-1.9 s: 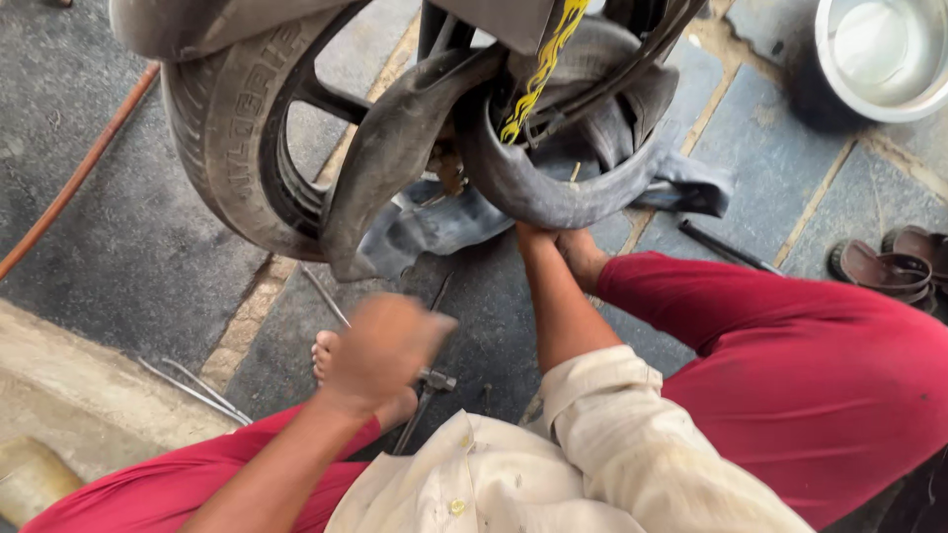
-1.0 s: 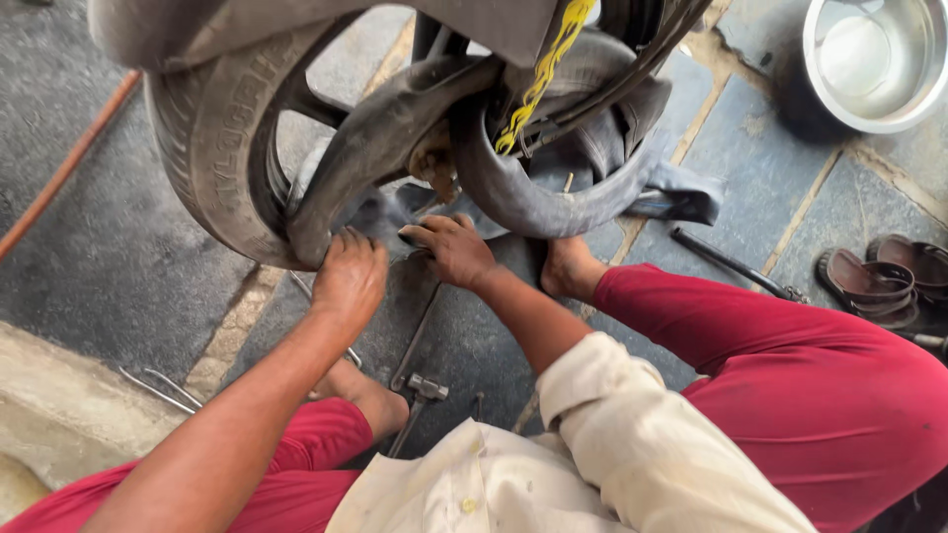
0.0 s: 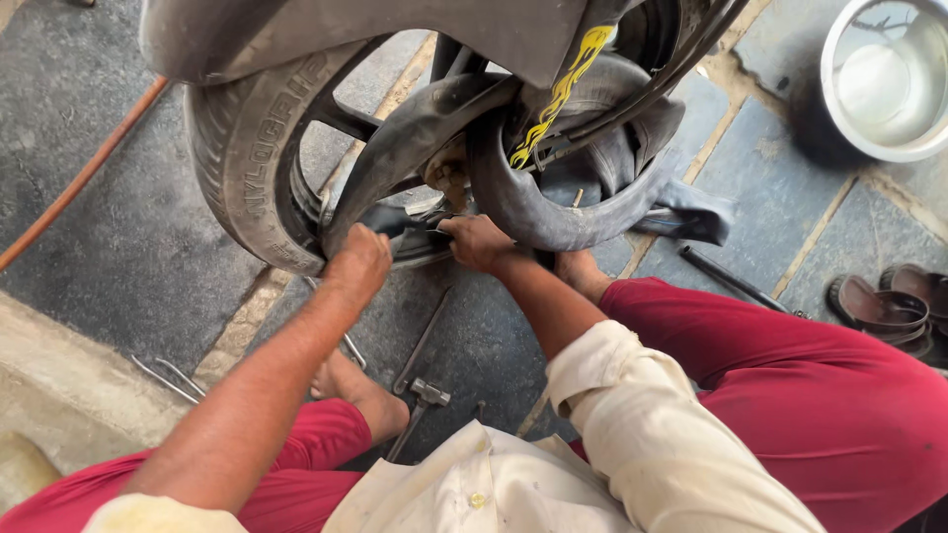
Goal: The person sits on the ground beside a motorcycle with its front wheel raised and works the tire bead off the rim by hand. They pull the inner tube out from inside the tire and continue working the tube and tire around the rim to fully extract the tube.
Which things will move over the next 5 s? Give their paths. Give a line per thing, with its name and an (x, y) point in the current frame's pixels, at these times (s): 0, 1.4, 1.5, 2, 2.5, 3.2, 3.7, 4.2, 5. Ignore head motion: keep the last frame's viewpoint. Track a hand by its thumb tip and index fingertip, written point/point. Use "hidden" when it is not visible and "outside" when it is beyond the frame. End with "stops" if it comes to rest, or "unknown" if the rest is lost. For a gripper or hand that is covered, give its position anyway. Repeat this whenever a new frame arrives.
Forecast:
motorcycle front wheel with black tire: (259, 185) (271, 196) (271, 198) (272, 203) (271, 188) (272, 182) (280, 195) (296, 197) (268, 168)
flat black rubber inner tube: (407, 225) (414, 249) (411, 250) (416, 249) (454, 239) (446, 237) (443, 233) (447, 225) (433, 249)
left hand: (372, 260)/(367, 250) (394, 266)/(393, 252) (389, 273)/(388, 251) (380, 276)/(386, 253) (381, 268)/(381, 254) (381, 260)/(377, 262) (402, 255)/(402, 246) (417, 240)/(415, 240) (415, 245)/(411, 249)
right hand: (448, 242)/(435, 227) (433, 274)/(416, 243) (434, 274)/(419, 249) (446, 257)/(440, 247) (378, 281)/(373, 258) (519, 137)/(511, 146) (457, 254)/(477, 232) (469, 233)/(472, 216) (455, 266)/(454, 243)

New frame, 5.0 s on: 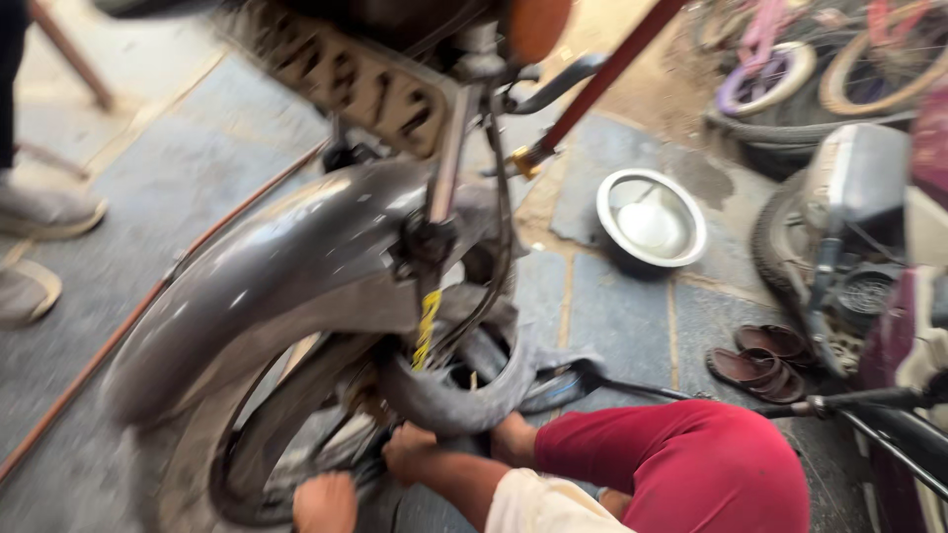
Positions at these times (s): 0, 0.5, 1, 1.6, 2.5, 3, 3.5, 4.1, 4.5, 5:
motorcycle front wheel with black tire: (185, 459) (185, 411) (182, 404) (155, 487) (166, 494) (212, 457) (211, 461) (222, 463) (218, 465) (202, 455)
flat black rubber inner tube: (370, 471) (357, 454) (347, 475) (333, 504) (383, 459) (369, 455) (360, 459) (372, 449) (377, 446) (378, 439)
left hand: (350, 474)/(348, 480) (314, 450)/(313, 468) (306, 478)/(304, 475) outside/(292, 524) outside/(252, 515) (235, 511)/(125, 460) (239, 504)/(138, 445) (248, 509)/(140, 454) (253, 504)/(140, 438) (348, 513)/(339, 501)
right hand: (397, 480)/(390, 455) (378, 478)/(376, 454) (354, 482)/(357, 468) (371, 525)/(339, 481) outside/(320, 506) outside/(250, 526) outside/(224, 528) outside/(222, 511) (233, 527)/(212, 503) (410, 465)/(419, 425)

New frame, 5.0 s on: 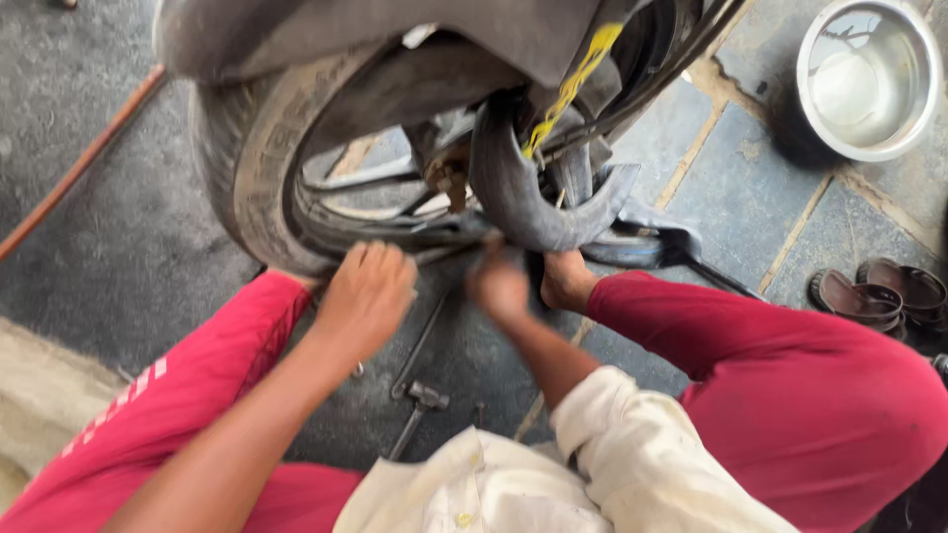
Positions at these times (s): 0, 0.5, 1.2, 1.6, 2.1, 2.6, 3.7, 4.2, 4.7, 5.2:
motorcycle front wheel with black tire: (267, 178) (256, 181) (275, 197) (283, 202) (279, 201) (278, 203) (282, 200) (273, 193) (268, 166) (266, 173)
flat black rubber inner tube: (437, 230) (435, 238) (414, 246) (417, 244) (402, 246) (397, 252) (458, 239) (438, 243) (441, 245) (431, 229)
coiled grey inner tube with valve: (536, 225) (536, 225) (536, 225) (536, 225) (536, 225) (536, 225) (536, 225) (536, 225) (536, 225) (601, 212)
left hand: (398, 282)/(392, 269) (369, 267)/(372, 229) (365, 268)/(360, 248) (369, 274)/(372, 244) (370, 267)/(371, 231) (370, 279)/(373, 247) (403, 266)/(399, 260) (375, 272)/(371, 272) (347, 265)/(342, 262) (347, 265)/(343, 266)
right hand: (462, 264)/(480, 231) (485, 232)/(491, 204) (447, 271)/(459, 243) (455, 264)/(462, 243) (423, 265)/(421, 235) (417, 282)/(405, 238) (412, 269)/(406, 239) (487, 265)/(496, 247) (536, 189)/(529, 196) (613, 160)/(607, 158)

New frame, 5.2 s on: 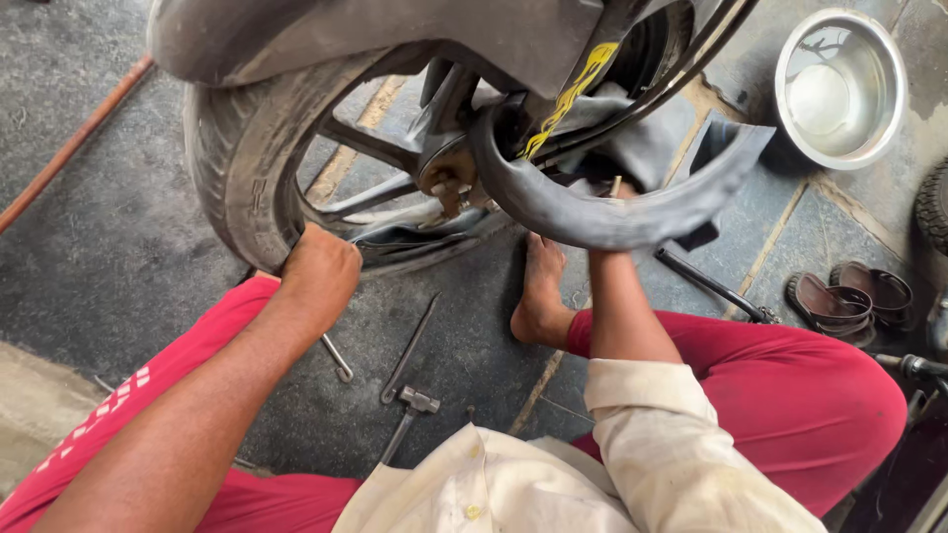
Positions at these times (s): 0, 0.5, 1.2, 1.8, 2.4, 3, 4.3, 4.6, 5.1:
motorcycle front wheel with black tire: (255, 178) (252, 182) (252, 196) (250, 205) (253, 202) (253, 204) (249, 190) (244, 193) (236, 203)
flat black rubber inner tube: (422, 234) (415, 237) (393, 238) (388, 256) (382, 262) (382, 269) (413, 233) (402, 255) (407, 260)
coiled grey inner tube with valve: (592, 219) (529, 222) stops
left hand: (338, 271)/(333, 271) (359, 259)/(351, 263) (356, 281)/(353, 285) (352, 277)/(344, 281) (355, 279)/(346, 284) (353, 284)/(352, 255) (325, 277)/(318, 255) (354, 269)/(349, 254) (369, 274)/(366, 269)
right hand: (602, 167)/(595, 165) (451, 257)/(458, 248) (425, 251)/(429, 244) (420, 282)/(404, 253) (405, 282)/(393, 262) (393, 298)/(372, 258) (355, 294)/(352, 250) (413, 283)/(421, 241) (425, 286)/(427, 259)

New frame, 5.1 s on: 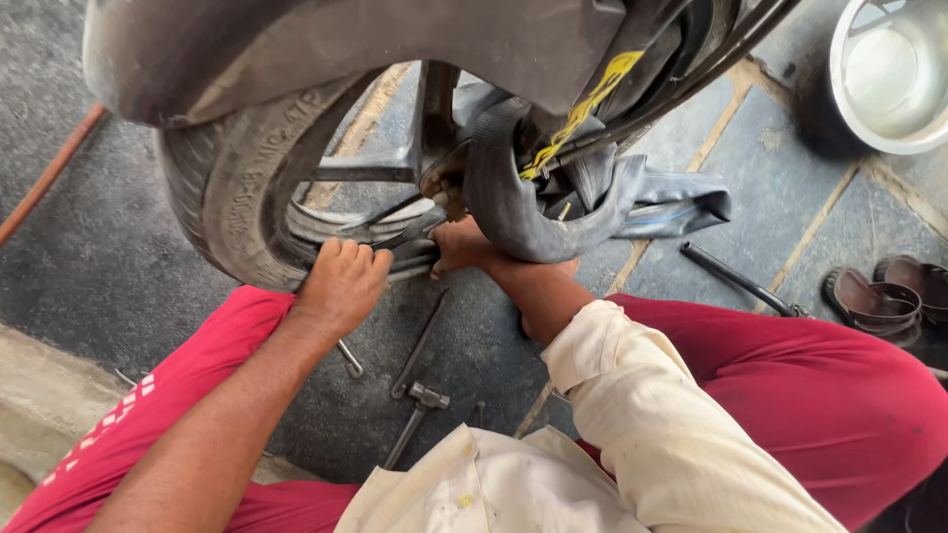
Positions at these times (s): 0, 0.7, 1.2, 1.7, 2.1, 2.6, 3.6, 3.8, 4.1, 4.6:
motorcycle front wheel with black tire: (237, 200) (253, 206) (272, 216) (264, 188) (230, 170) (228, 161) (234, 181) (230, 188) (244, 190) (249, 199)
flat black rubber inner tube: (415, 255) (405, 256) (403, 258) (407, 233) (388, 235) (409, 236) (412, 219) (407, 219) (409, 227) (411, 245)
left hand: (374, 273)/(372, 268) (372, 270)/(365, 270) (386, 275)/(379, 273) (314, 289)/(311, 278) (316, 277)/(312, 267) (322, 269)/(309, 268) (358, 259)/(353, 233) (356, 264)/(349, 252) (361, 264)/(355, 259) (369, 263)/(363, 262)
right hand: (435, 280)/(437, 251) (431, 279)/(422, 248) (422, 289)/(409, 253) (331, 290)/(327, 271) (417, 268)/(412, 242) (520, 189)/(513, 182) (451, 247)/(453, 210) (443, 231)/(444, 210) (456, 254)/(445, 234) (447, 276)/(455, 244)

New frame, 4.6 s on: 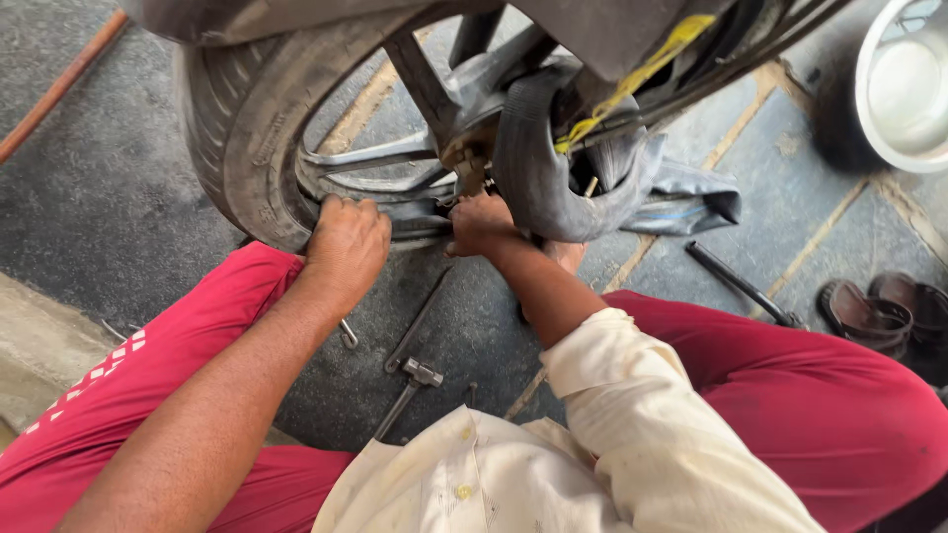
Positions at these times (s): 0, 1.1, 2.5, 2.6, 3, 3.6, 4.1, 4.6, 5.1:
motorcycle front wheel with black tire: (255, 155) (277, 167) (292, 137) (290, 134) (257, 124) (247, 145) (249, 143) (251, 144) (254, 155)
flat black rubber inner tube: (418, 219) (409, 244) (440, 208) (438, 209) (413, 204) (429, 211) (443, 211) (424, 200) (423, 214)
left hand: (376, 233)/(370, 231) (380, 258)/(372, 258) (332, 253)/(331, 226) (325, 258)/(325, 227) (327, 234)/(319, 210) (371, 241)/(370, 219) (375, 240)/(384, 218) (382, 246)/(395, 215) (391, 257)/(393, 225)
right hand: (450, 254)/(461, 223) (433, 271)/(422, 234) (357, 263)/(357, 238) (349, 260)/(345, 234) (467, 239)/(464, 203) (496, 193)/(474, 164) (495, 204)/(496, 160) (462, 218)/(464, 184) (460, 240)/(450, 209)

